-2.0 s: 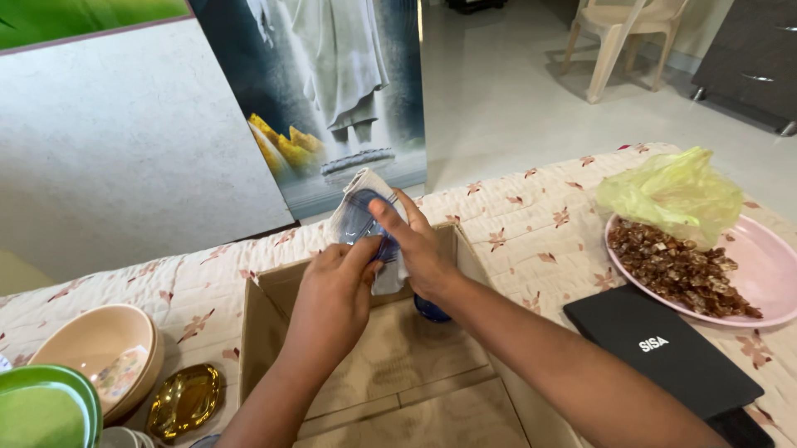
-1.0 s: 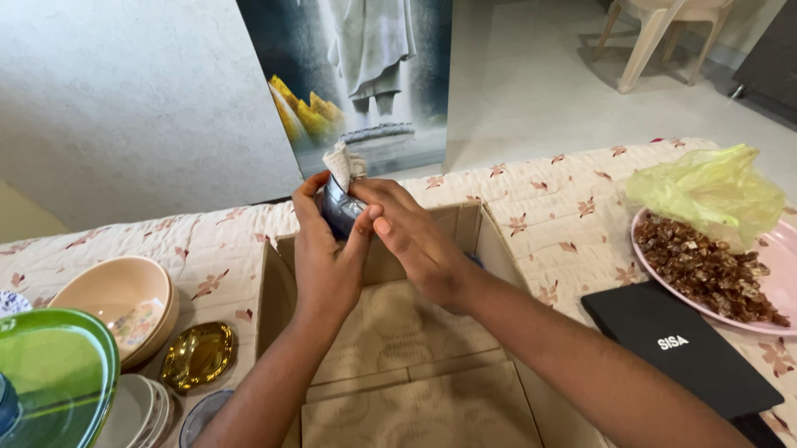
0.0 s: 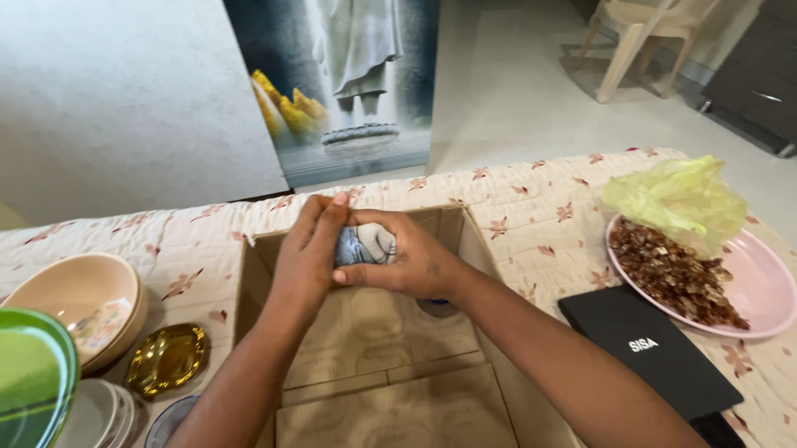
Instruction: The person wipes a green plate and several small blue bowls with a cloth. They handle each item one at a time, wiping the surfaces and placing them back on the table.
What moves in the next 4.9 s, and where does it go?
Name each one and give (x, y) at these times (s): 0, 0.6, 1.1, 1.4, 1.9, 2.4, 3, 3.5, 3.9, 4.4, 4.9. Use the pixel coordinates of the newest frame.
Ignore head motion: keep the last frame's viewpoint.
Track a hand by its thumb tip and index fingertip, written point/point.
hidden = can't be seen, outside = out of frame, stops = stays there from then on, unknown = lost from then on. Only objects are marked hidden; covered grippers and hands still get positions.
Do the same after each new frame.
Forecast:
white striped cloth: (374, 243) (394, 183) (361, 186) (387, 213) (360, 275) (396, 282) (475, 282) (473, 293) (467, 289) (474, 279) (447, 258)
small blue glass bowl: (357, 246) (371, 233) (365, 226) (359, 221) (103, 320) outside (14, 418) stops
small blue glass bowl: (436, 300) (436, 300) (436, 300) (436, 300) (436, 300) (436, 300) (436, 300) (438, 266) (440, 266) (444, 277) (450, 296)
left hand: (337, 201)/(347, 219) (333, 198)/(348, 231) (368, 231)/(365, 198) (383, 251)/(380, 223) (149, 338)/(151, 313) (30, 437)/(34, 430) (279, 320)/(268, 300) (446, 317)/(452, 304) (445, 316)/(451, 300) (447, 288)/(445, 267) (434, 276)/(446, 262)
right hand: (340, 277)/(336, 249) (396, 175)/(391, 178) (363, 191)/(361, 168) (377, 203)/(372, 184) (350, 277)/(353, 256) (388, 280)/(383, 255) (484, 278)/(477, 253) (484, 304)/(470, 272) (479, 303)/(465, 272) (491, 276)/(485, 244) (470, 299)/(446, 252)

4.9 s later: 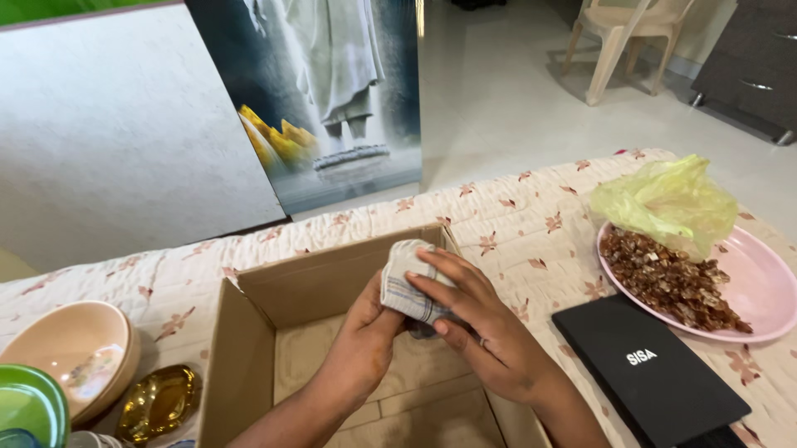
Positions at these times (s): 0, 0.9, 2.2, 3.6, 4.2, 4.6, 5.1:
white striped cloth: (412, 281) (439, 261) (477, 259) (446, 302) (439, 330) (493, 308) (475, 291)
small blue glass bowl: (420, 317) (424, 286) (461, 298) (439, 304) (419, 329) (456, 321) (435, 283)
left hand: (406, 298)/(418, 282) (431, 338)/(438, 302) (458, 363)/(462, 333) (451, 351)/(436, 258) (412, 281)/(432, 280) (416, 290)/(418, 317) (407, 300)/(418, 281)
right hand: (435, 322)/(411, 275) (463, 287)/(441, 246) (471, 287)/(462, 269) (461, 342)/(439, 281) (414, 373)/(415, 310) (485, 323)/(460, 300) (493, 325)/(484, 250)

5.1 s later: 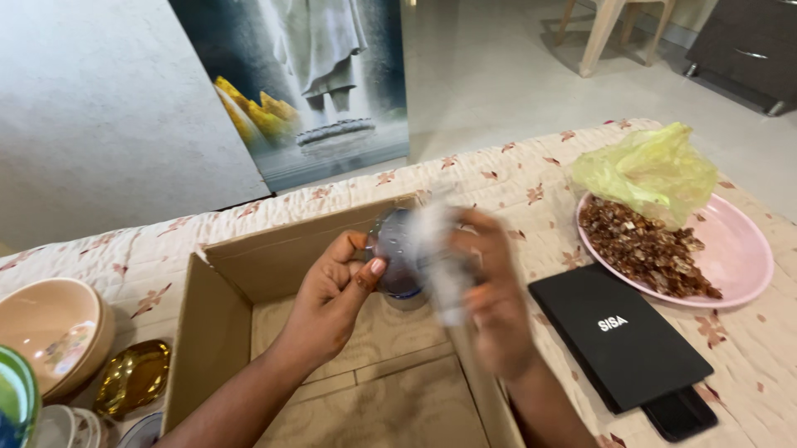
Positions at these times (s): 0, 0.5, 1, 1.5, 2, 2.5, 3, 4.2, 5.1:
white striped cloth: (438, 255) (435, 249) (404, 233) (414, 249) (416, 276) (442, 222) (425, 262) (429, 286) (394, 240)
small blue glass bowl: (403, 250) (439, 282) (372, 229) (383, 246) (425, 313) (418, 253) (411, 300) (397, 288) (387, 270)
left hand: (377, 269)/(388, 250) (426, 333)/(434, 315) (375, 271)/(370, 249) (380, 275)/(376, 254) (412, 345)/(418, 323) (401, 313)/(435, 277) (427, 358)/(425, 278) (416, 333)/(392, 246) (375, 259)/(389, 258)
right hand: (454, 287)/(449, 215) (480, 232)/(430, 224) (405, 283)/(425, 205) (430, 266)/(424, 212) (455, 272)/(425, 268) (453, 254)/(427, 246) (422, 275)/(401, 271) (414, 301)/(406, 287) (438, 289)/(420, 254)

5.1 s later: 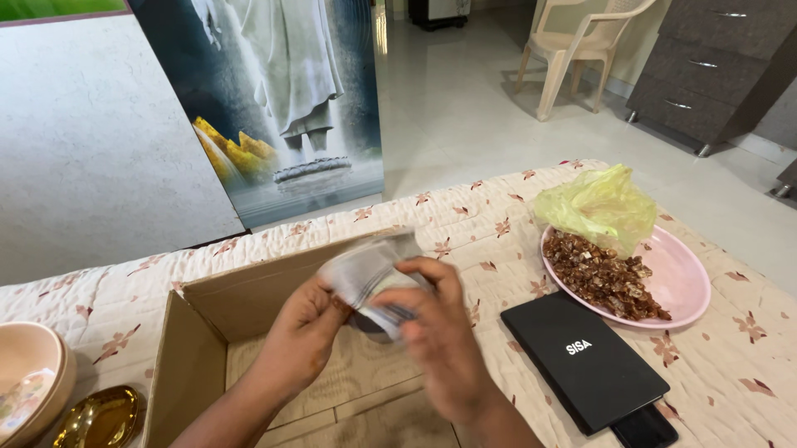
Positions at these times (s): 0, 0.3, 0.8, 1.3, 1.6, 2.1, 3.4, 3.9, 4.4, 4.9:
white striped cloth: (374, 279) (395, 259) (378, 249) (367, 265) (389, 255) (399, 262) (404, 349) (430, 292) (380, 292) (389, 275)
small blue glass bowl: (367, 307) (417, 307) (379, 290) (369, 302) (400, 293) (395, 313) (378, 338) (411, 326) (383, 324) (392, 284)
left hand: (355, 297)/(368, 296) (406, 356)/(408, 331) (393, 340)/(393, 316) (357, 307)/(372, 274) (381, 364)/(400, 332) (412, 372)/(378, 327) (389, 372)/(387, 298) (381, 327)/(382, 327) (383, 327)/(394, 306) (386, 343)/(394, 318)
right hand: (415, 323)/(397, 291) (425, 308)/(422, 255) (427, 288)/(405, 254) (384, 335)/(371, 282) (412, 317)/(420, 253) (403, 303)/(399, 268) (381, 377)/(388, 350) (437, 308)/(428, 291) (393, 325)/(383, 295) (409, 308)/(410, 253)

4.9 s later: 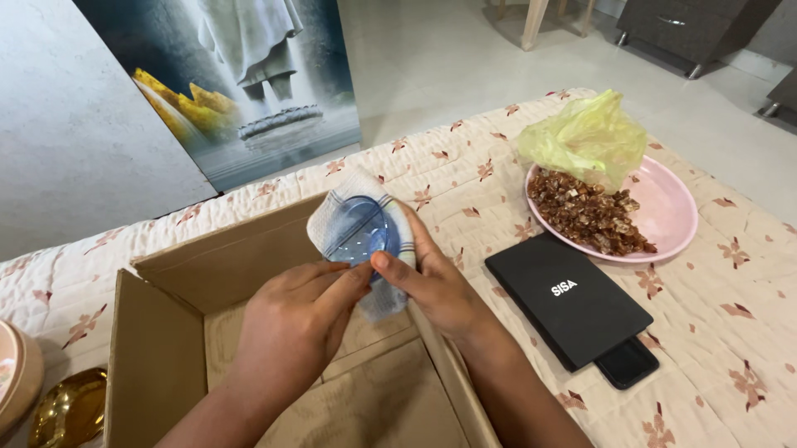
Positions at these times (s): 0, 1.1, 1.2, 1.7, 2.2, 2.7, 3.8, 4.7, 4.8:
white striped cloth: (359, 224) (352, 233) (384, 222) (497, 196) (411, 214) (419, 230) (173, 402) (378, 207) (409, 218)
small blue glass bowl: (362, 234) (356, 269) (365, 252) (326, 216) (350, 237) (299, 198) outside hidden hidden
left hand: (360, 296)/(366, 270) (348, 295)/(349, 268) (351, 298)/(352, 269) (320, 265)/(337, 245) (336, 291)/(347, 270) (297, 256)/(315, 233) outside outside (164, 363)/(156, 351)
right hand: (381, 258)/(382, 199) (376, 258)/(353, 220) (397, 238)/(381, 202) (505, 231)/(524, 185) (444, 211)/(436, 179) (439, 227)/(435, 205) (179, 383)/(163, 372) (387, 183)/(379, 160) (423, 200)/(413, 176)

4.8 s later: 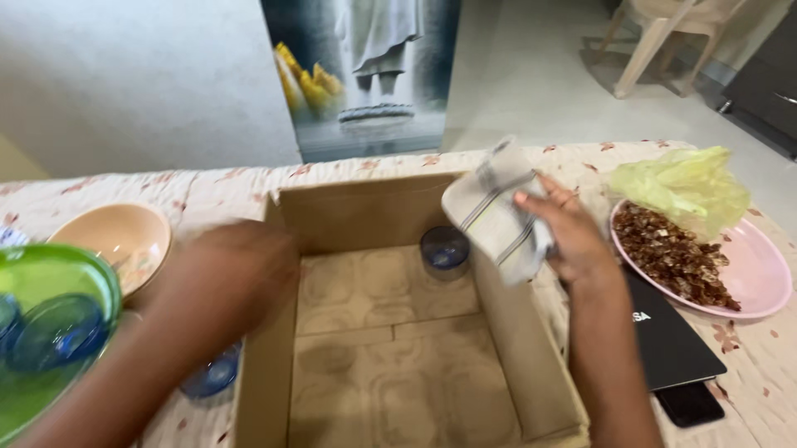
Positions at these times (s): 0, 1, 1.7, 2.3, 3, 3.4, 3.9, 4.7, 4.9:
white striped cloth: (501, 212) (481, 212) (498, 191) (562, 189) (500, 240) (491, 248) (517, 245) (526, 218) (492, 199)
small blue glass bowl: (445, 249) hidden (494, 232) (474, 225) (468, 232) (456, 238) (471, 251) (526, 257) (496, 232)
left hand: (280, 275)/(273, 265) (419, 255)/(428, 221) (505, 269)/(510, 243) (486, 269)/(461, 176) (478, 277)/(494, 177) (471, 228)/(482, 201) (445, 217)/(440, 246) (509, 304)/(519, 284) (495, 276)/(508, 262)
right hand: (521, 197)/(513, 175) (493, 239)/(454, 220) (498, 227)/(491, 203) (565, 216)/(560, 174) (498, 280)/(472, 232) (459, 286)/(468, 227) (515, 232)/(490, 207) (575, 214)/(527, 203) (545, 209)/(502, 212)

